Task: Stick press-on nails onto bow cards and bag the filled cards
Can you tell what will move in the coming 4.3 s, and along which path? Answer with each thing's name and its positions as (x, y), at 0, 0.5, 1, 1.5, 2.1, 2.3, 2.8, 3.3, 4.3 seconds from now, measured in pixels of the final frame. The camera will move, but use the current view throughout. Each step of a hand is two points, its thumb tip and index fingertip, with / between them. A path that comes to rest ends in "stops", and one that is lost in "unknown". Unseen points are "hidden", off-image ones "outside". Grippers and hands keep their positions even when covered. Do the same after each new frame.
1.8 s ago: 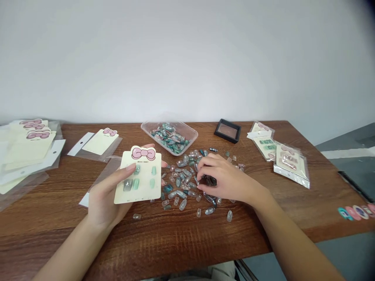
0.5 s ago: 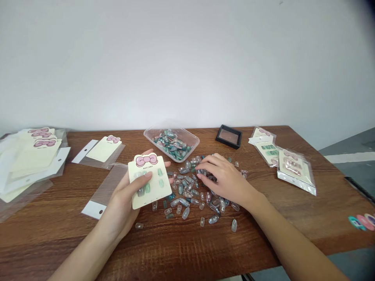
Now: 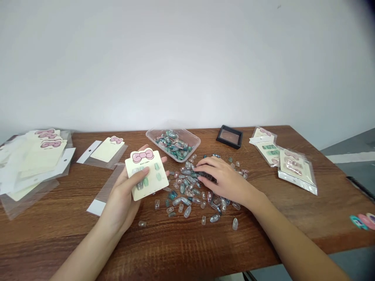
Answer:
left hand: (152, 164)/(143, 148) (152, 165)/(143, 150) (154, 166)/(144, 150) (155, 167)/(148, 150) (156, 170)/(153, 155) (154, 170)/(154, 156) (153, 170)/(154, 156) (148, 166)/(159, 161) (147, 165)/(157, 158)
right hand: (201, 176)/(194, 172) (201, 175)/(193, 172) (187, 195)/(182, 189) (193, 183)/(193, 186) (190, 191)/(190, 188) (190, 192)/(192, 189) (191, 193)/(192, 191) (181, 235)/(190, 228) (188, 194)/(191, 194)

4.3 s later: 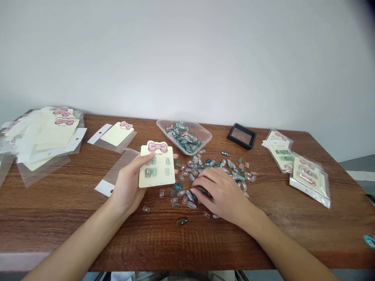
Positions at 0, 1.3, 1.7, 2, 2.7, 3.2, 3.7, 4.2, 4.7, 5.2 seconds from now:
left hand: (158, 153)/(166, 148) (157, 153)/(166, 149) (159, 156)/(165, 150) (159, 155)/(165, 149) (160, 158)/(164, 150) (160, 159)/(164, 153) (159, 160)/(164, 153) (160, 161)/(165, 152) (164, 160)/(164, 150) (163, 160)/(164, 150)
right hand: (195, 187)/(196, 188) (229, 157)/(226, 159) (253, 158)/(246, 159) (252, 161)/(247, 163) (249, 167)/(245, 165) (239, 171)/(241, 177) (235, 183)/(233, 173) (234, 171)/(236, 175) (223, 168)/(218, 163) (228, 166)/(226, 167)

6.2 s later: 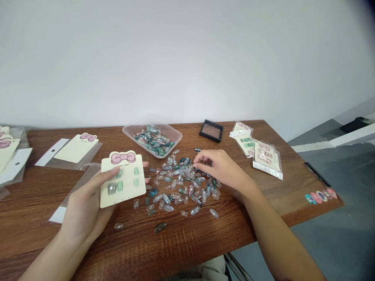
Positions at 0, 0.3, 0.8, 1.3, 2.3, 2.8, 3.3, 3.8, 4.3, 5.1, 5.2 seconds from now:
tiny green press-on nail: hidden hidden (181, 210) (171, 220) (170, 226) stops
left hand: (125, 170)/(132, 158) (124, 170)/(132, 159) (125, 168)/(133, 157) (123, 167)/(136, 156) (124, 166)/(134, 156) (122, 162)/(131, 154) (119, 162)/(131, 155) (122, 163)/(131, 155) stops
right hand: (196, 165)/(196, 167) (193, 170)/(190, 173) (180, 209)/(180, 213) (172, 222)/(169, 219) (178, 216)/(168, 226) (176, 162)/(169, 165) (149, 139)/(141, 136) (150, 135)/(149, 137) (147, 135)/(149, 137) (145, 144)/(143, 138) (144, 146)/(141, 139)

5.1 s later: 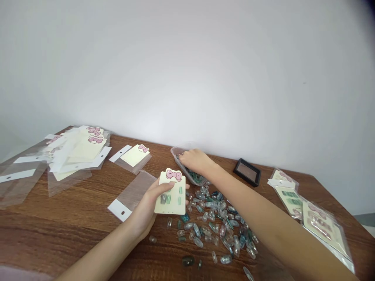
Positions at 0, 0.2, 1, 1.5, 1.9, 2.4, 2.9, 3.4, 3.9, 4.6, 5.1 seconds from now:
glossy teal press-on nail: hidden hidden hidden (189, 155) (195, 205) (178, 229) (166, 245) (166, 258) (167, 258) stops
left hand: (176, 182)/(179, 177) (176, 182)/(180, 177) (175, 181)/(179, 175) (174, 180)/(179, 175) (173, 181)/(179, 175) (174, 181)/(179, 174) (172, 180)/(178, 174) (171, 179)/(178, 173) (172, 179)/(179, 173) (168, 179)/(178, 175) (164, 175)/(180, 174)
right hand: (182, 167)/(181, 160) (181, 168)/(179, 160) (186, 164)/(184, 156) (190, 156)/(187, 156) (196, 206)/(191, 205) (177, 233)/(182, 230) (169, 246)/(167, 232) (169, 262)/(172, 245) (178, 257)/(169, 263) (171, 260)/(171, 257) (171, 260)/(174, 255)

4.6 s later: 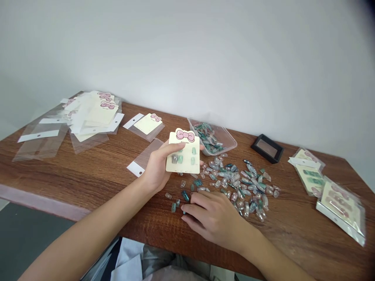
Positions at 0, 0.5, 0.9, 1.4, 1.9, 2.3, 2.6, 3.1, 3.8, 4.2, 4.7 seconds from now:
cream card with pink bow and green nails: (183, 152) (186, 154) (191, 159) (197, 171) (204, 182) (203, 183) (200, 176) (190, 158) (188, 157) stops
glossy teal press-on nail: (184, 212) (184, 211) (183, 211) (208, 189) (211, 181) (209, 181) (203, 174) hidden hidden hidden hidden
left hand: (187, 143)/(197, 140) (183, 138)/(200, 140) (187, 141)/(203, 144) (190, 148)/(209, 157) (198, 158)/(210, 157) (198, 159)/(210, 159) (203, 163)/(210, 158) (198, 151)/(197, 141) (196, 151)/(197, 140) (195, 149)/(193, 136) (195, 150)/(195, 143)
right hand: (186, 213)/(186, 211) (185, 214)/(188, 210) (184, 215)/(186, 211) (209, 195)/(208, 188) (212, 186)/(214, 182) (210, 187)/(210, 182) (213, 186)/(215, 173) (177, 211)/(176, 202) (183, 200)/(183, 202) (186, 202)/(185, 203) (192, 197)/(189, 196)

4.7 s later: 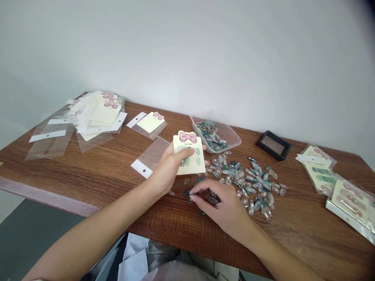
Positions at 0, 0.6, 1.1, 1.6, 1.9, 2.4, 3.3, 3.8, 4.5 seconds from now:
translucent gray press-on nail: hidden hidden hidden hidden hidden hidden (192, 184) (195, 186) (219, 168)
right hand: (195, 195)/(193, 194) (195, 196)/(199, 195) (196, 197)/(199, 195) (198, 193)/(198, 193) (200, 187)/(197, 189) (197, 189)/(195, 190) (194, 187)/(193, 184) (198, 187)/(196, 185) (222, 166)/(215, 168)

